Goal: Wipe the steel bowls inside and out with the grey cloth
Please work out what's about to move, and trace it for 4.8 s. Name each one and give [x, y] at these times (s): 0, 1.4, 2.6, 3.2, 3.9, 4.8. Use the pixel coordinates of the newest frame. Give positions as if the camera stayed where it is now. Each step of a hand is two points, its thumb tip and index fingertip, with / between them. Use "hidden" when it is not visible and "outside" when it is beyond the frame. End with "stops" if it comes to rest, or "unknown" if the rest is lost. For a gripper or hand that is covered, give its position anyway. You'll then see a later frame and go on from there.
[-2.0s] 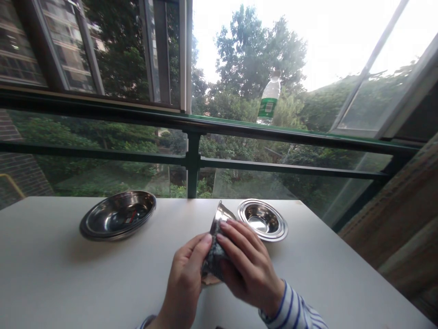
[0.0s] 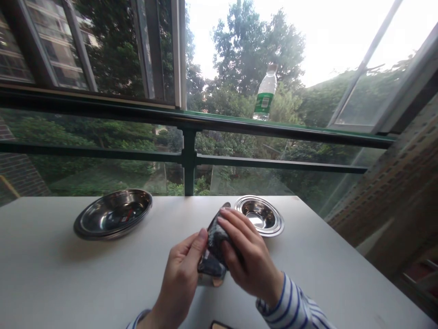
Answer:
steel bowl: [216, 256] [217, 248] [197, 288] [196, 274] [202, 279] [198, 284]
grey cloth: [217, 241] [243, 236] [245, 271] [222, 312] [190, 322] outside
left hand: [212, 232]/[219, 248] [202, 227]/[203, 240] [160, 258]/[171, 244] [162, 258]/[174, 242] [172, 262]/[186, 258] [177, 286]/[184, 289]
right hand: [229, 240]/[219, 218] [240, 218]/[228, 204] [239, 251]/[225, 225] [231, 325]/[238, 284] outside/[178, 328] outside/[166, 308]

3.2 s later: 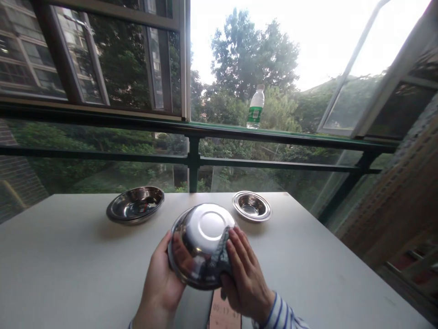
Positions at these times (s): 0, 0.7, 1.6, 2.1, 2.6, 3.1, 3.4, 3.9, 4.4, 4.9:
steel bowl: [203, 245] [208, 243] [207, 239] [201, 245] [201, 254] [182, 238] [183, 235] [189, 243] [188, 253] [191, 252]
grey cloth: [222, 259] [201, 268] [192, 273] [190, 252] [203, 220] [221, 259] [235, 252] [229, 224] [221, 231] [196, 246]
left hand: [178, 233]/[186, 223] [187, 233]/[196, 230] [194, 239]/[197, 244] [188, 236]/[193, 239] [181, 237]/[186, 237] [151, 229]/[160, 216] [153, 225]/[159, 217] [166, 229]/[170, 223] [166, 237]/[170, 232] [169, 237]/[173, 235]
right hand: [228, 270]/[233, 239] [213, 286]/[194, 269] [203, 278]/[188, 251] [200, 261]/[190, 233] [204, 220]/[194, 209] [226, 234]/[217, 224] [238, 229]/[230, 220] [230, 231]/[225, 215] [225, 242]/[221, 223] [195, 265]/[185, 262]

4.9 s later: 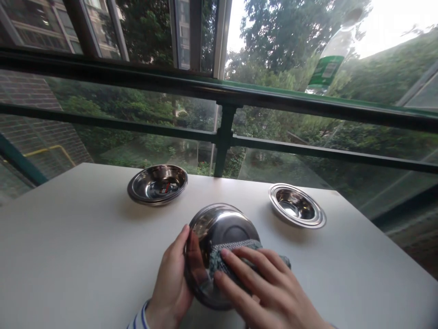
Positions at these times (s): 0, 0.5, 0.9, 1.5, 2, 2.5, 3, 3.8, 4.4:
steel bowl: [221, 252] [219, 260] [220, 262] [226, 255] [222, 252] [220, 253] [220, 255] [223, 257] [221, 244]
grey cloth: [234, 255] [224, 237] [226, 234] [236, 251] [232, 236] [240, 218] [229, 223] [232, 224] [236, 240]
left hand: [195, 229]/[198, 227] [198, 230]/[199, 231] [199, 231]/[201, 232] [201, 231]/[203, 237] [199, 228]/[203, 233] [199, 227]/[201, 232] [198, 228]/[202, 229] [201, 228]/[206, 232] [196, 225]/[200, 229]
right hand: [234, 285]/[218, 274] [225, 273]/[212, 256] [228, 270]/[215, 254] [224, 281]/[211, 269] [227, 268]/[213, 254] [241, 237]/[228, 225] [240, 241]/[225, 229] [236, 248]/[221, 234] [214, 280]/[200, 271]

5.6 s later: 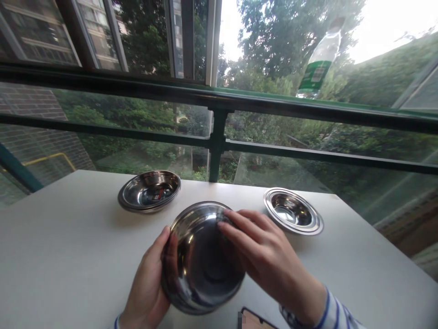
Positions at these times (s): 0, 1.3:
left hand: [178, 231]/[183, 224] [168, 227]/[174, 220]

